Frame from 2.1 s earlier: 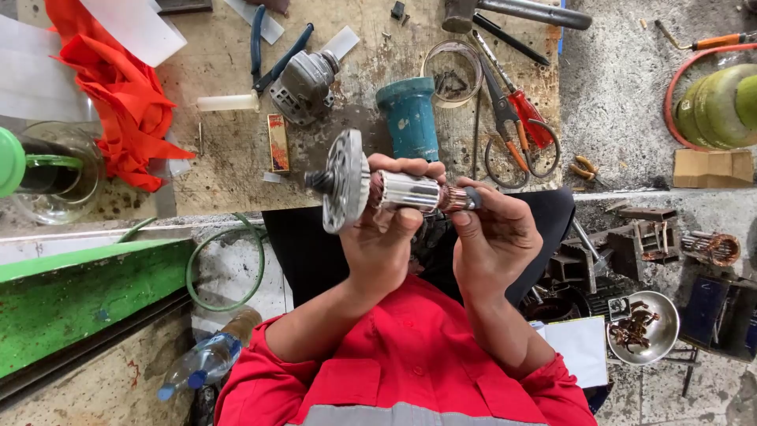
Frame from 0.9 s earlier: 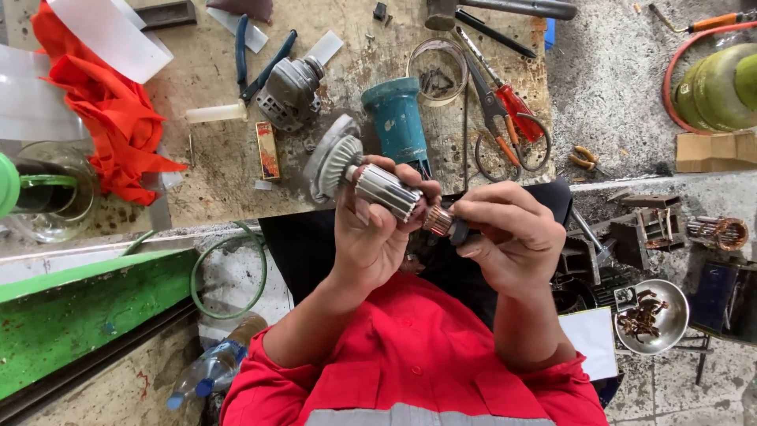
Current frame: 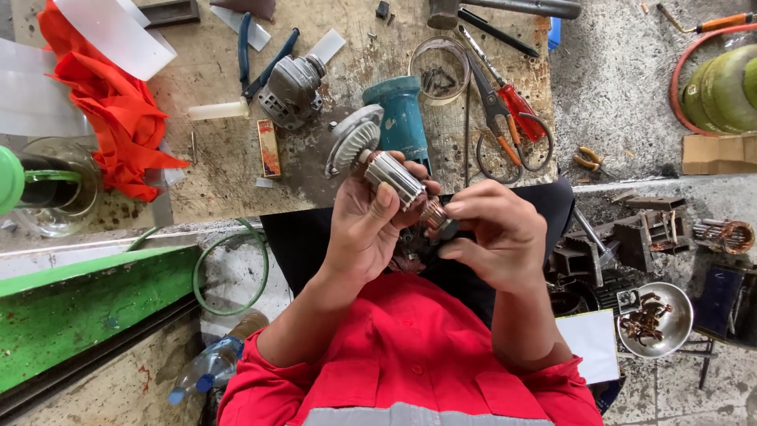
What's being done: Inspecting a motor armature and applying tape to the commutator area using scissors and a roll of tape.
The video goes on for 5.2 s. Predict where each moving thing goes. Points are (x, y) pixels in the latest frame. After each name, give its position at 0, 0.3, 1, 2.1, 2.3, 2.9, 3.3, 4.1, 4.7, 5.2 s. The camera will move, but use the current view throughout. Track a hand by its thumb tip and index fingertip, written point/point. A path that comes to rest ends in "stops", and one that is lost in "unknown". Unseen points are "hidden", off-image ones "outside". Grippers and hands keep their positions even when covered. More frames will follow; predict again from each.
motor armature with fan and metal end plate: (393, 179) (385, 177) (343, 138) stops
orange-handled scissors: (499, 117) (499, 117) (499, 117) (500, 119) (498, 125) (498, 124) (499, 122) (533, 133) (500, 194) (477, 205)
long narrow white strip: hidden hidden hidden hidden hidden outside outside (404, 145) (432, 160) (465, 168)
left hand: (391, 190)/(400, 159) (388, 186)/(382, 153) (363, 144)/(331, 134) (219, 122)/(212, 111) (249, 39)/(247, 14) outside outside (443, 143)/(434, 130) (455, 150)/(452, 139) (474, 161)/(462, 153)
right hand: (442, 248)/(452, 209) (423, 234)/(440, 205) (413, 182)/(411, 176) (493, 144)/(514, 119) (490, 140)/(508, 123) (492, 144)/(513, 125) (494, 144)/(517, 124) (464, 160)/(491, 148) (475, 214)/(474, 204) (464, 223)/(458, 217)

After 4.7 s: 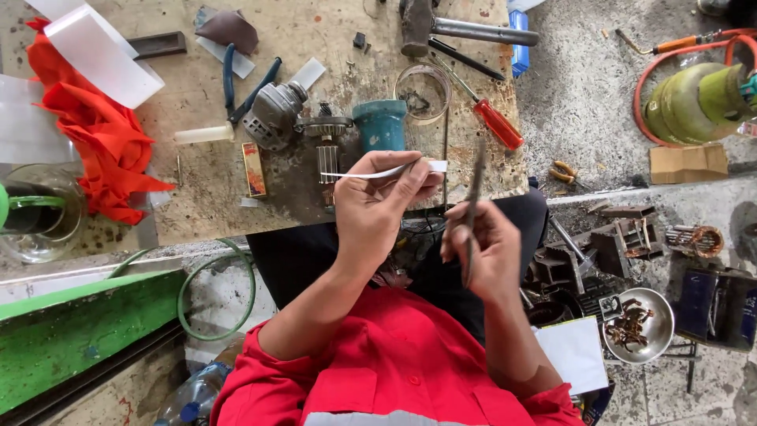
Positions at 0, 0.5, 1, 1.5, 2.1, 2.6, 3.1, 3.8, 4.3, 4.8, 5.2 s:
motor armature with fan and metal end plate: (328, 162) (328, 162) (328, 162) (328, 162) (328, 162) (328, 162) (332, 159) (321, 159) (324, 170) (352, 194) (357, 193)
orange-handled scissors: (473, 207) (456, 217) (448, 219) (436, 221) (463, 200) (485, 157) hidden hidden (451, 148) stops
long narrow white strip: (384, 174) (408, 183) (399, 189) (392, 193) (341, 170) (270, 150) (259, 155) stops
left hand: (426, 167)/(424, 157) (444, 176)/(434, 170) (436, 179)/(427, 175) (430, 187)/(419, 183) (377, 176)/(364, 158) (297, 174)/(268, 154) (327, 165)/(307, 152) (324, 168)/(320, 156) (319, 189)/(335, 150) (350, 214)/(360, 167) (355, 210)/(370, 168)
right hand: (450, 226)/(449, 217) (442, 236)/(436, 230) (436, 239)/(429, 234) (424, 244)/(415, 242) (453, 217)/(454, 206) (482, 180)/(504, 175) (426, 139)/(430, 130) (429, 140)/(428, 144) (426, 161)/(426, 154) (384, 221)/(385, 220) (392, 232)/(388, 236)

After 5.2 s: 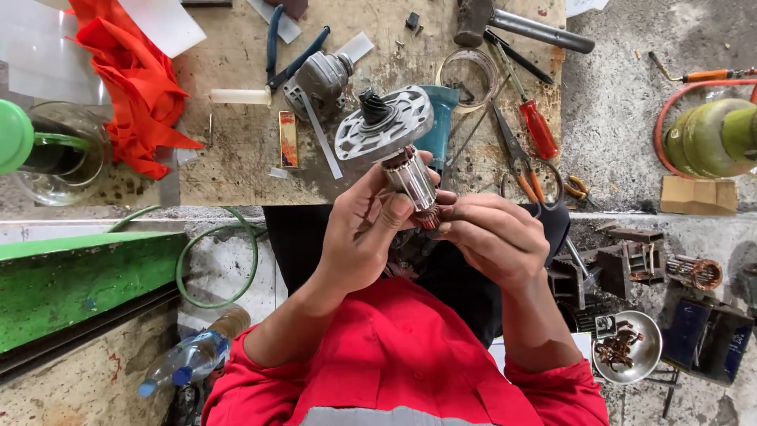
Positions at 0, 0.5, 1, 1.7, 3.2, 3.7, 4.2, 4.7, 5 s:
motor armature with fan and metal end plate: (410, 181) (403, 171) (404, 201) (357, 143) (382, 145) stops
small dark rubber bearing cap: hidden hidden hidden (460, 220) (388, 191) (390, 203) (402, 206) (409, 214) (419, 224)
tiny white strip piece: hidden (439, 228) (456, 235) hidden hidden hidden hidden (456, 202) (448, 203)
left hand: (408, 198)/(425, 156) (394, 183)/(419, 158) (395, 217)/(418, 181) (364, 154)/(343, 139) (377, 199)/(388, 174) (375, 212)/(390, 187) (393, 216)/(399, 192) (406, 228)/(397, 203) (427, 243)/(410, 218)
right hand: (441, 226)/(436, 229) (445, 232)/(444, 238) (439, 241)/(455, 232) (452, 237)/(517, 206) (460, 166)/(456, 156) (440, 192)/(444, 168) (450, 201)/(444, 199) (465, 193)/(465, 190) (459, 205)/(464, 205)

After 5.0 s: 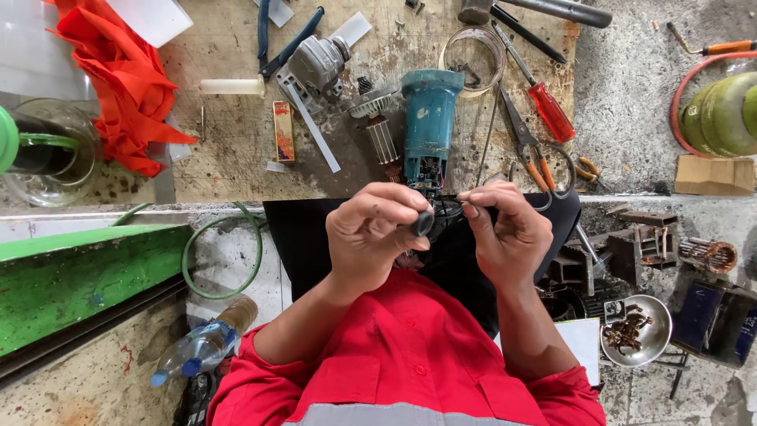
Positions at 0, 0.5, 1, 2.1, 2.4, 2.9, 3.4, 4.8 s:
small dark rubber bearing cap: (422, 222) (434, 236) (443, 243) (430, 236) (430, 236) (433, 236) (437, 237) (437, 231)
tiny white strip piece: (453, 198) (460, 234) (465, 244) (455, 239) (455, 239) (456, 238) (460, 237) (463, 230)
left hand: (430, 242)/(413, 217) (442, 257)/(426, 246) (451, 259)/(438, 259) (418, 243)/(428, 218) (422, 238)/(430, 217) (422, 239)/(428, 216) (435, 245)/(432, 221) (432, 243)/(431, 212)
right hand: (464, 199)/(470, 199) (459, 233)/(468, 231) (466, 243)/(474, 243) (461, 237)/(466, 235) (461, 235)/(464, 233) (463, 236)/(465, 233) (467, 234)/(471, 233) (467, 231)/(474, 230)

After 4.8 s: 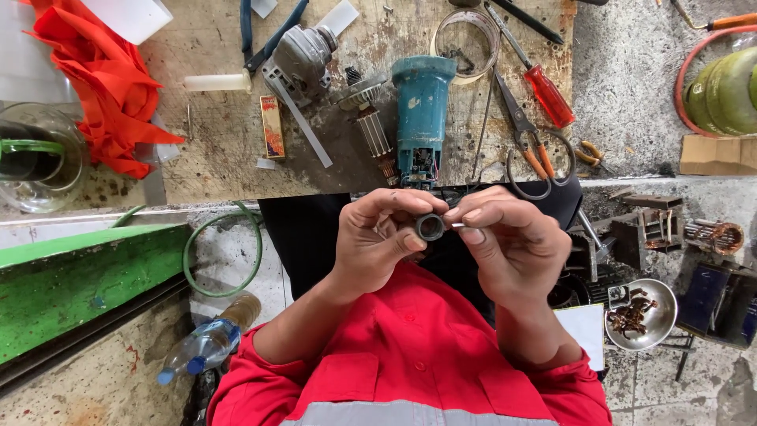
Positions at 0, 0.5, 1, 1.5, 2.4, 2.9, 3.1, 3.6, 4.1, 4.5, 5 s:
motor armature with fan and metal end plate: (373, 134) (373, 134) (373, 134) (373, 134) (373, 134) (373, 134) (373, 138) (354, 126) (454, 133) (449, 153) (443, 178)
small dark rubber bearing cap: (431, 226) (434, 227) (435, 212) (435, 207) (424, 202) (352, 197) (337, 194) (335, 190) (371, 184) (385, 195) (383, 213)
left hand: (426, 239)/(424, 206) (421, 238)/(426, 209) (432, 225)/(431, 195) (427, 215)/(431, 192) (413, 204)/(424, 188) (336, 201)/(350, 185) (323, 202)/(337, 184) (323, 198)/(334, 180) (355, 189)/(369, 173) (367, 199)/(381, 180) (370, 218)/(381, 199)
right hand: (460, 225)/(468, 224) (447, 218)/(446, 212) (444, 197)/(445, 195) (450, 200)/(448, 195) (457, 172)/(450, 154) (300, 95)/(376, 51) (318, 116)/(384, 92) (318, 97)/(333, 51) (515, 62)/outside (504, 103)/(535, 16) (467, 149)/(503, 79)

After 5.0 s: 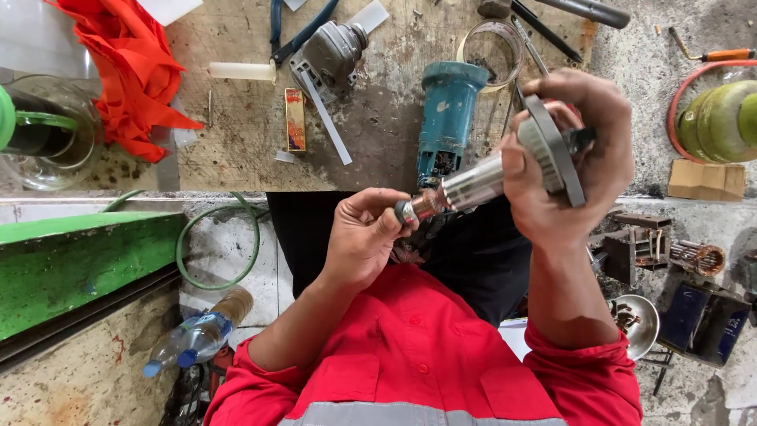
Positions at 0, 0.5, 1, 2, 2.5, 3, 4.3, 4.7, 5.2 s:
motor armature with fan and metal end plate: (477, 183) (508, 222) (527, 246) (546, 294) (538, 261) (532, 252) (516, 224) (525, 224) (523, 216)
small dark rubber bearing cap: (406, 214) (425, 254) (433, 265) (451, 262) (451, 264) (448, 234) hidden hidden (448, 221)
left hand: (393, 218)/(403, 200) (422, 257)/(425, 234) (430, 266)/(438, 246) (451, 279)/(455, 243) (451, 278)/(453, 251) (451, 247)/(457, 222) (444, 215)/(453, 196) (454, 218)/(455, 202) (444, 215)/(458, 189)
right hand: (514, 156)/(552, 91) (563, 208)/(597, 160) (598, 245)/(639, 203) (583, 368)/(705, 375) (589, 285)/(646, 258) (569, 287)/(636, 281) (550, 253)/(606, 241) (573, 260)/(623, 231) (584, 222)/(607, 181)

